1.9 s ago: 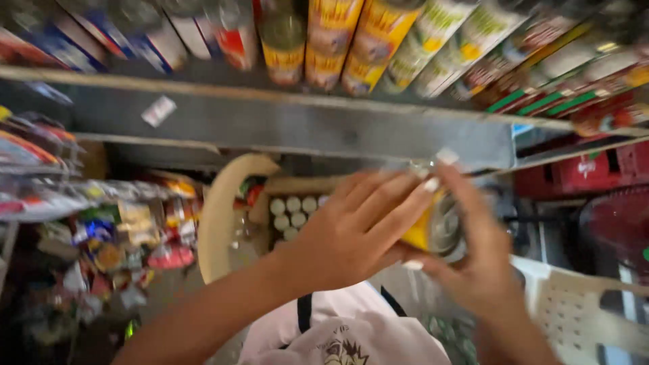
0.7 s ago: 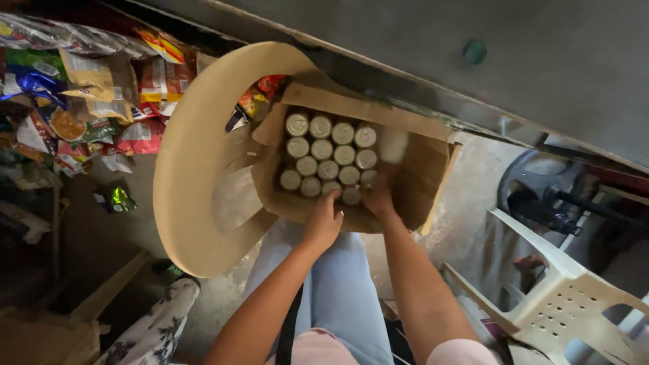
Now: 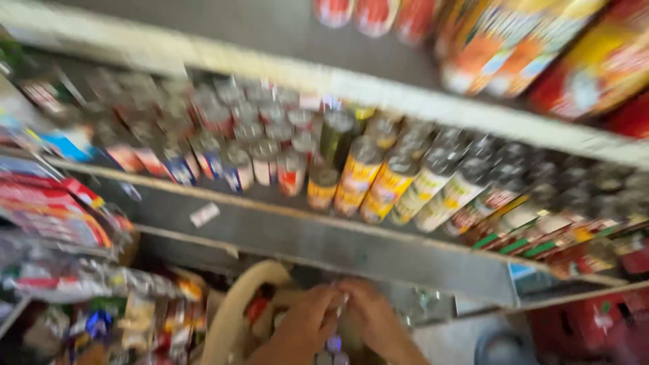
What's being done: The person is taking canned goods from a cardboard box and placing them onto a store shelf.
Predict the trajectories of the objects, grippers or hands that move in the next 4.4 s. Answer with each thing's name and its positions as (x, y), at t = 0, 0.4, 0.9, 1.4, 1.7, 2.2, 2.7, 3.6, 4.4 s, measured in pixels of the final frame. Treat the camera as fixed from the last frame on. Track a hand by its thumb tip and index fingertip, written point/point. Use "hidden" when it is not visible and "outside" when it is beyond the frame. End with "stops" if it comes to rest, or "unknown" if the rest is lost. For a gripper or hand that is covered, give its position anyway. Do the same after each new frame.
small yellow Argentina can: (334, 10) (334, 10) outside (394, 15) (512, 308) (373, 348) (358, 296) hidden hidden
left hand: (334, 317)/(339, 294) (357, 49)/(369, 4) (333, 34)/outside (403, 69)/outside (489, 318)/(512, 275) (362, 350)/(369, 324) (321, 341)/(320, 321) (344, 303)/(352, 282) (363, 22)/outside
right hand: (347, 303)/(342, 288) (399, 32)/outside (359, 18)/outside (411, 102)/outside (458, 345)/(512, 281) (367, 346)/(375, 319) (353, 287)/(363, 279) (354, 305)/(345, 292) outside

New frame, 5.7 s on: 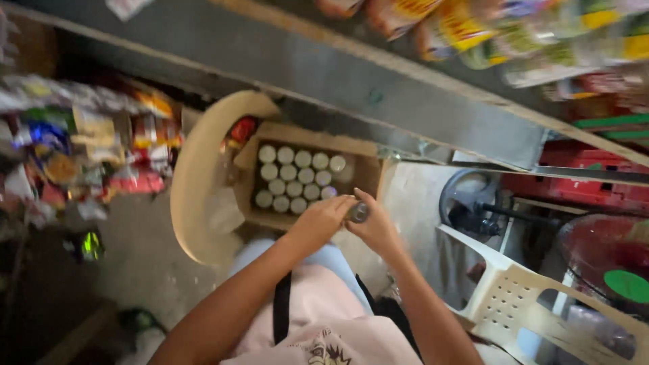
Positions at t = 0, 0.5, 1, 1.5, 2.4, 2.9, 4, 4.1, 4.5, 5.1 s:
small yellow Argentina can: (356, 211) (346, 169) (341, 167) hidden hidden hidden (341, 164) stops
small yellow Argentina can: hidden hidden hidden hidden hidden (611, 284) (347, 175) (348, 172) hidden hidden
left hand: (342, 225)/(353, 197) (289, 199)/(289, 179) (288, 171)/(289, 152) (401, 136)/(464, 79) unknown
right hand: (345, 221)/(355, 187) (337, 163)/(346, 157) (343, 156)/(345, 153) (432, 135)/(439, 99) unknown

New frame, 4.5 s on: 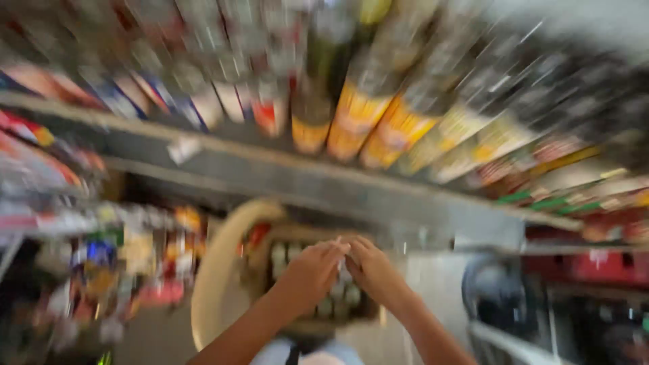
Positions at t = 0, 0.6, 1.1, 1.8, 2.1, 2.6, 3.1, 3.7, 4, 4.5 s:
small yellow Argentina can: hidden hidden outside (408, 254) (360, 290) (367, 244) (363, 234) (361, 239) stops

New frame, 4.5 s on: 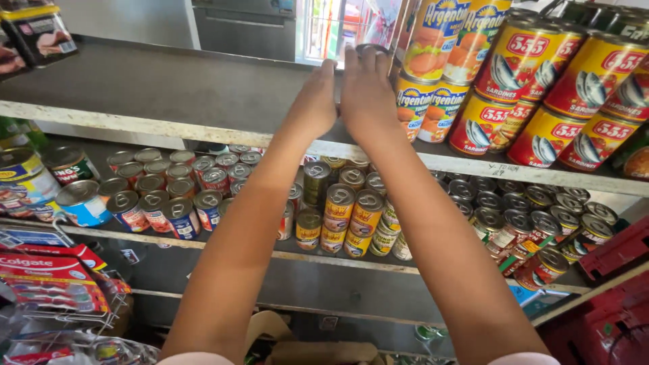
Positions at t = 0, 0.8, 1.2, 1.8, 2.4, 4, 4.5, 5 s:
small yellow Argentina can: (371, 63) (417, 163) (375, 305) (352, 346) (345, 335) hidden hidden outside
large Argentina sausage can: (434, 39) (434, 39) (434, 39) (434, 39) (434, 39) (434, 39) (415, 62) (383, 232)
left hand: (336, 96)/(334, 63) (388, 197)/(367, 153) (368, 332)/(370, 292) outside/(317, 363) outside/(299, 356) (372, 146)/(377, 116) (430, 53)/(408, 39) unknown
right hand: (348, 99)/(353, 49) (398, 214)/(438, 146) (370, 326)/(375, 289) (358, 355)/(352, 340) (350, 340)/(342, 333) (424, 132)/(428, 99) unknown

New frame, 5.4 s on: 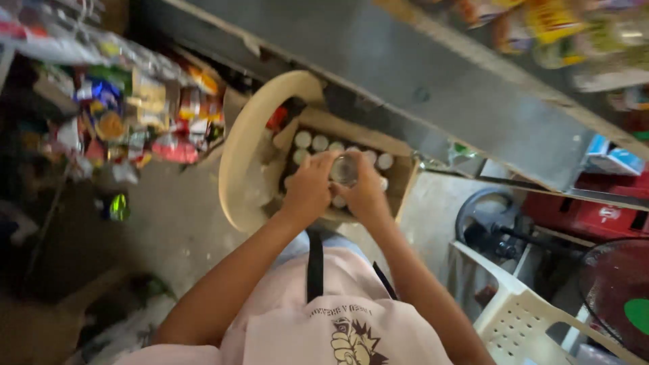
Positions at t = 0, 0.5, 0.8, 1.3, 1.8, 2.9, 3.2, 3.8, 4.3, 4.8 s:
large Argentina sausage can: (344, 169) (301, 177) (298, 166) (300, 165) hidden (338, 350) stops
large Argentina sausage can: hidden hidden hidden hidden hidden outside (495, 151) (306, 153) (296, 168) (279, 171)
left hand: (334, 187)/(337, 154) (299, 190)/(295, 169) (299, 181)/(291, 161) (298, 182)/(288, 162) (379, 147)/(385, 131) unknown
right hand: (333, 185)/(349, 154) (301, 186)/(302, 162) (288, 178)/(294, 151) (302, 182)/(310, 154) (389, 157)/(386, 136) unknown

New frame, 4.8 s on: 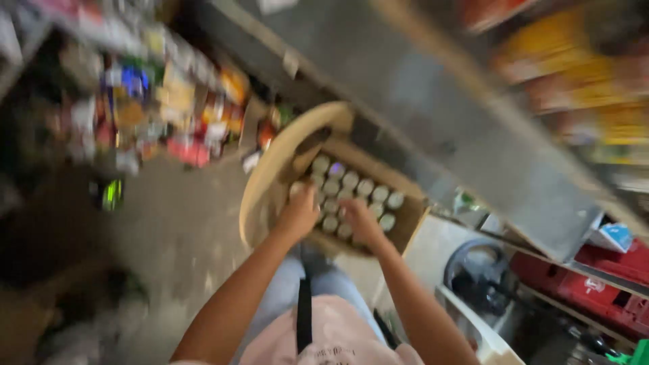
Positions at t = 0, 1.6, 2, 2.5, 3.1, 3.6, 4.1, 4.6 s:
large Argentina sausage can: hidden hidden (488, 268) (343, 208) (330, 215) hidden hidden hidden

